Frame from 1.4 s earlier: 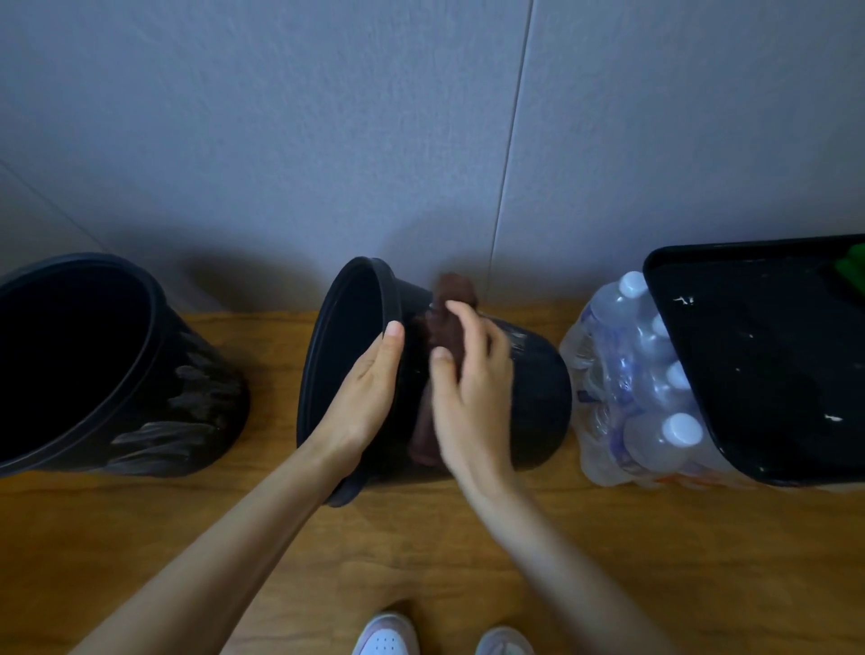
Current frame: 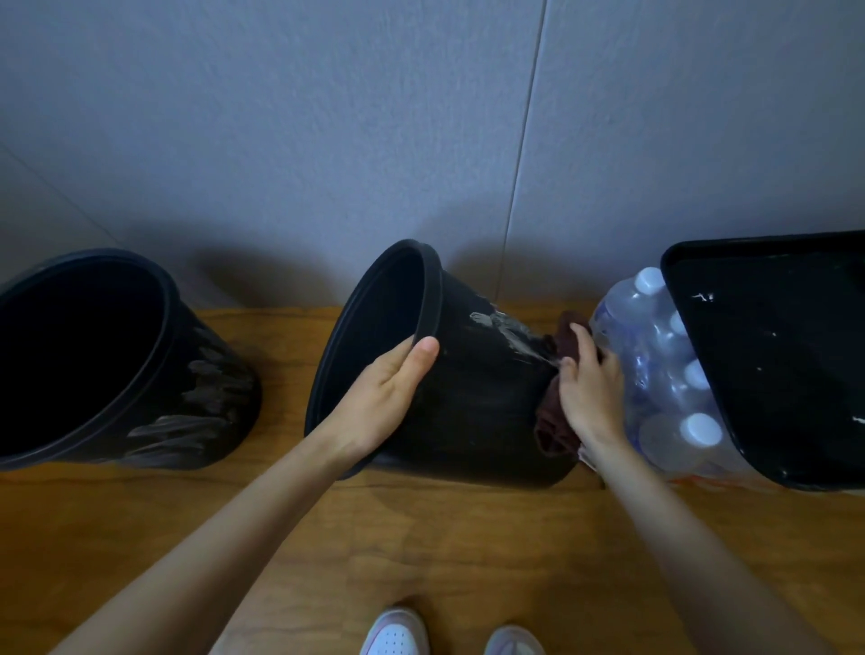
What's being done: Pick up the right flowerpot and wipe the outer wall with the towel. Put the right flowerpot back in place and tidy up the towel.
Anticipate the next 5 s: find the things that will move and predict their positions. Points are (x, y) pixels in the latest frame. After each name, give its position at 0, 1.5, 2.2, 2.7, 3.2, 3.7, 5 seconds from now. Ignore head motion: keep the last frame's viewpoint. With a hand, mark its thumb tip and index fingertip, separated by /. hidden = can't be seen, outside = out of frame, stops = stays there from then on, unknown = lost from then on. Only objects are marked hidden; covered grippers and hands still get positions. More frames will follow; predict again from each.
black flowerpot with white deer logo: (439, 375) (456, 377) (446, 380) (444, 391) (407, 405) (399, 329) (316, 342)
brown towel: (558, 389) (539, 377) (476, 357) (541, 410) (525, 403) (563, 394) (494, 346)
left hand: (433, 337)/(465, 346) (440, 357)/(466, 359) (423, 378)/(455, 388) (382, 398)/(399, 408) (397, 311)/(403, 324) (400, 338)/(414, 310) (478, 265)/(470, 278)
right hand: (569, 352)/(576, 317) (550, 343)/(544, 304) (477, 351)/(474, 291) (549, 379)/(551, 339) (533, 389)/(533, 343) (594, 351)/(562, 345) (531, 280)/(535, 262)

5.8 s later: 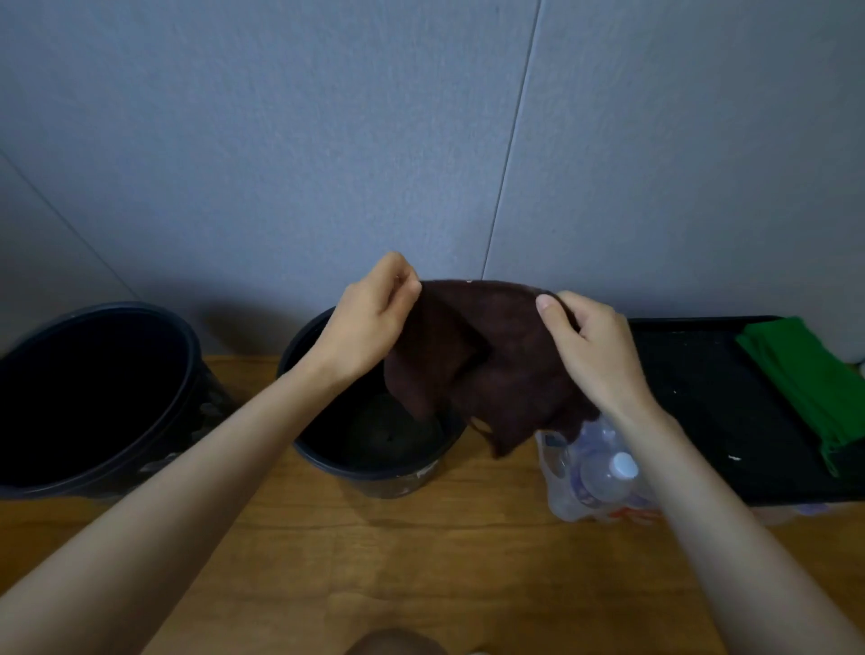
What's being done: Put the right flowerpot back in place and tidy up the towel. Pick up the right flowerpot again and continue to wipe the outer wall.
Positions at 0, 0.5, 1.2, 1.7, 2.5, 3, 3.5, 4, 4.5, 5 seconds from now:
black flowerpot with white deer logo: (374, 412) (374, 412) (374, 412) (374, 412) (374, 412) (374, 412) (374, 412) (378, 378) (431, 450) (414, 452)
brown towel: (489, 358) (484, 355) (461, 365) (479, 352) (494, 323) (507, 354) (522, 363) (537, 430) (567, 424) (512, 430)
left hand: (415, 277)/(414, 292) (446, 343)/(456, 343) (441, 331)/(474, 296) (411, 299)/(411, 300) (443, 257)/(432, 286) (475, 315)/(467, 298) (491, 377)/(484, 386) (427, 388)/(426, 384) (372, 357)/(376, 374) (350, 348)/(373, 374)
right hand: (540, 295)/(553, 337) (538, 257)/(559, 295) (527, 336)/(477, 343) (544, 302)/(550, 302) (537, 271)/(543, 295) (513, 315)/(511, 286) (520, 343)/(523, 328) (536, 406)/(541, 390) (563, 409)/(570, 388) (511, 426)/(508, 395)

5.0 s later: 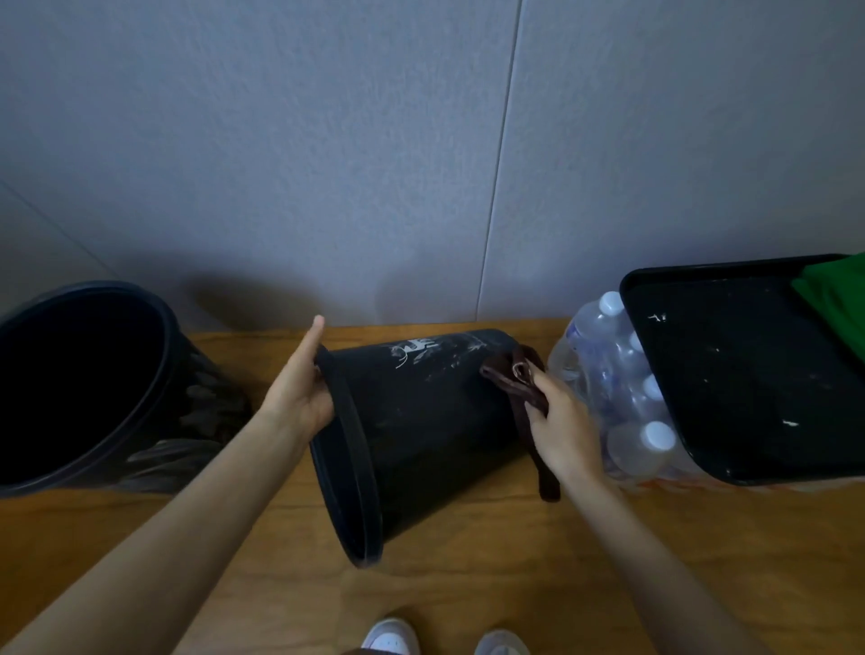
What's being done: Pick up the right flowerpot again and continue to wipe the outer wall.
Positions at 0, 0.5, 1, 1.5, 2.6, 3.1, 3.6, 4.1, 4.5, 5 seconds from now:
black flowerpot with white deer logo: (416, 432) (402, 422) (405, 417) (429, 403) (432, 399) (430, 411) (418, 424) (413, 430) (406, 430) (396, 410)
brown towel: (527, 402) (486, 365) (488, 383) (401, 434) (560, 413) (471, 401) (473, 395) (531, 425) (528, 429) (411, 377)
left hand: (337, 320)/(367, 347) (366, 353)/(370, 351) (362, 346)/(382, 351) (367, 340)/(393, 354) (414, 378)/(427, 357) (420, 383)/(432, 364) (414, 412)/(430, 390) (388, 430)/(392, 380) (387, 368)/(392, 362) (401, 399)/(412, 382)
right hand: (526, 398)/(521, 364) (476, 362)/(486, 332) (486, 374)/(482, 337) (386, 411)/(381, 366) (554, 369)/(554, 350) (468, 356)/(469, 322) (463, 353)/(462, 321) (531, 383)/(534, 357) (531, 389)/(535, 358) (406, 352)/(410, 308)

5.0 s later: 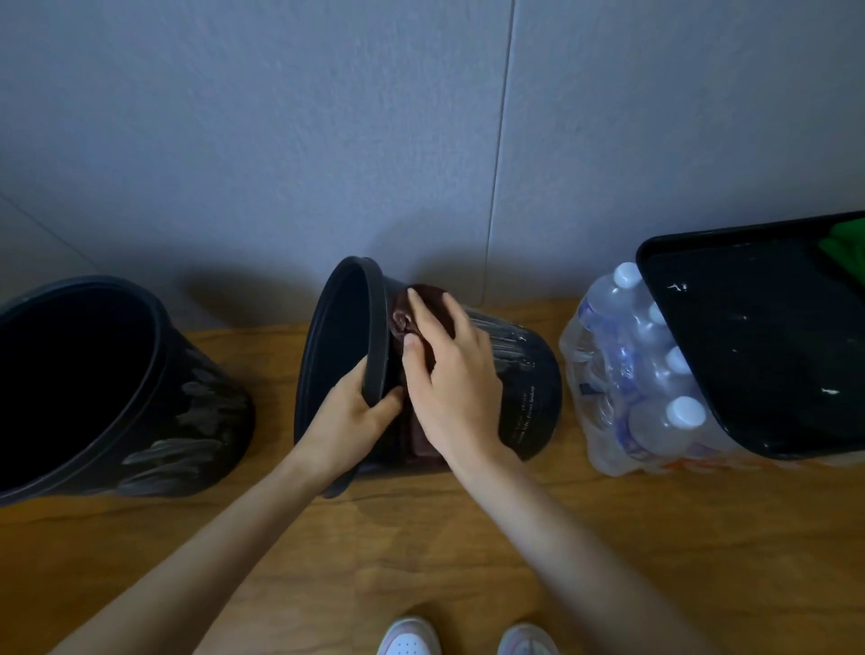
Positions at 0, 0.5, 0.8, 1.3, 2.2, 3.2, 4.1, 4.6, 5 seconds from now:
black flowerpot with white deer logo: (406, 381) (417, 377) (411, 371) (420, 370) (415, 378) (411, 373) (427, 403) (437, 406) (442, 414)
brown towel: (419, 358) (538, 400) (437, 369) (556, 424) (513, 388) (432, 347) (424, 389) (547, 403) (435, 369)
left hand: (409, 381)/(420, 362) (410, 391)/(419, 369) (417, 397)/(434, 376) (417, 390)/(432, 372) (390, 383)/(398, 368) (416, 410)/(423, 407) (425, 310)/(444, 326) (414, 324)/(429, 337) (426, 325)/(446, 347)
right hand: (412, 331)/(414, 283) (547, 356)/(560, 329) (435, 339)/(461, 277) (562, 386)/(576, 354) (501, 375)/(526, 327) (430, 284)/(433, 235) (413, 348)/(427, 278) (547, 367)/(558, 328) (441, 333)/(447, 278)

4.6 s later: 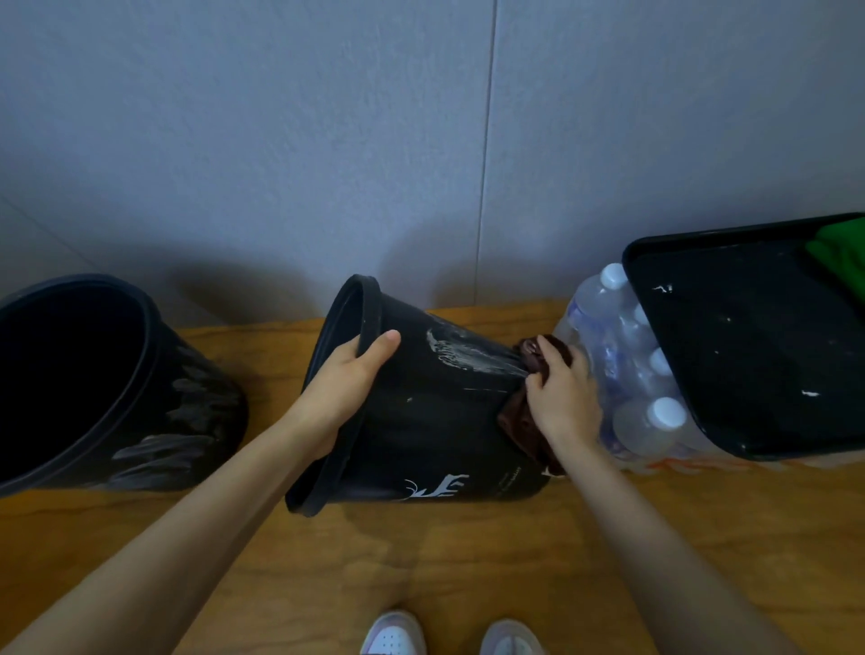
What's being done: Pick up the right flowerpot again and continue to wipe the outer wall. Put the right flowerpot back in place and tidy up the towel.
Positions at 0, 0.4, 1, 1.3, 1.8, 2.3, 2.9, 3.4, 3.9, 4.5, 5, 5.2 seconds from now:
black flowerpot with white deer logo: (416, 405) (421, 413) (404, 410) (410, 410) (411, 411) (428, 410) (425, 408) (424, 411) (418, 406) (384, 350) (350, 346) (350, 350)
brown towel: (531, 402) (418, 368) (439, 362) (488, 382) (434, 347) (544, 416) (508, 391) (519, 402) (531, 421) (554, 403) (539, 392) (539, 390)
left hand: (396, 325)/(410, 337) (406, 325)/(425, 347) (411, 346)/(429, 370) (398, 357)/(419, 364) (421, 370)/(441, 384) (427, 383)/(445, 395) (415, 385)/(430, 396) (413, 378)/(430, 394) (387, 352)/(403, 361) (390, 350)/(400, 360) (414, 400)/(432, 352) (415, 413)/(433, 361)
right hand: (532, 367)/(543, 328) (424, 333)/(430, 278) (447, 324)/(450, 279) (491, 343)/(490, 313) (444, 303)/(441, 268) (541, 377)/(536, 364) (504, 343)/(496, 328) (527, 376)/(525, 347) (534, 409)/(539, 367) (579, 372)/(588, 348) (576, 348)/(542, 341) (555, 335)/(537, 335)

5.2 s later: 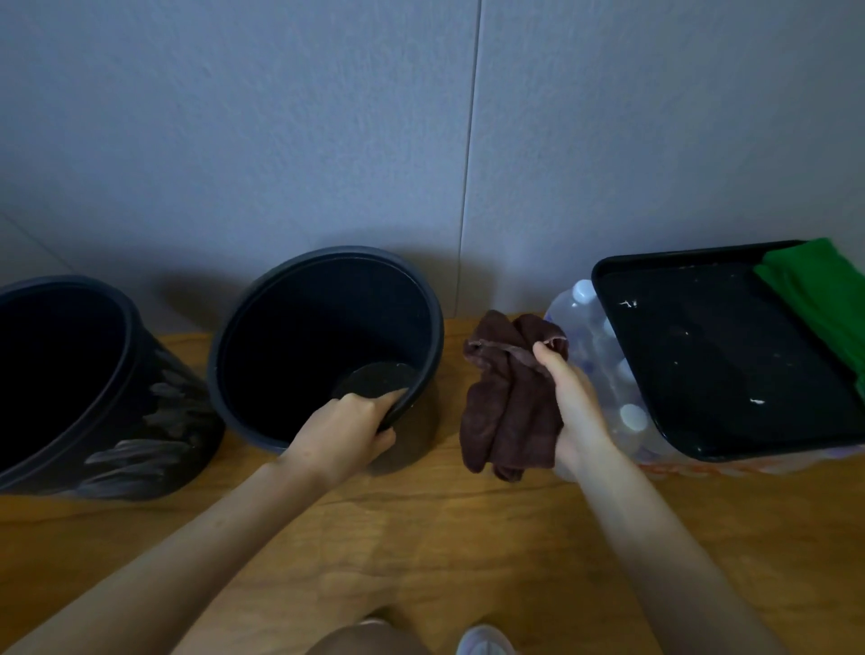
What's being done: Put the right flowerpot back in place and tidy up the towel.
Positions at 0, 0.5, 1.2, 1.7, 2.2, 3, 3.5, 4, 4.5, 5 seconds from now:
black flowerpot with white deer logo: (334, 355) (330, 378) stops
brown towel: (514, 396) (547, 382) (473, 385) (474, 382) (436, 349) (393, 306) (389, 313) (318, 341) (248, 406) (251, 450)
left hand: (396, 417)/(414, 368) (464, 422)/(428, 339) (484, 325)/(497, 319) (452, 366)/(444, 330) (409, 313)/(424, 228) (313, 272)/(330, 175) (305, 315)/(294, 271) (229, 286)/(221, 293) (117, 313)/(129, 307) (103, 421)/(97, 407)
right hand: (529, 343)/(513, 343) (584, 306)/(560, 304) (534, 344)/(534, 338) (492, 390)/(477, 363) (454, 364)/(460, 301) (464, 282)/(435, 273) (439, 291)/(489, 190) (358, 295)/(373, 313) (245, 411)/(247, 399) (245, 453)/(263, 420)

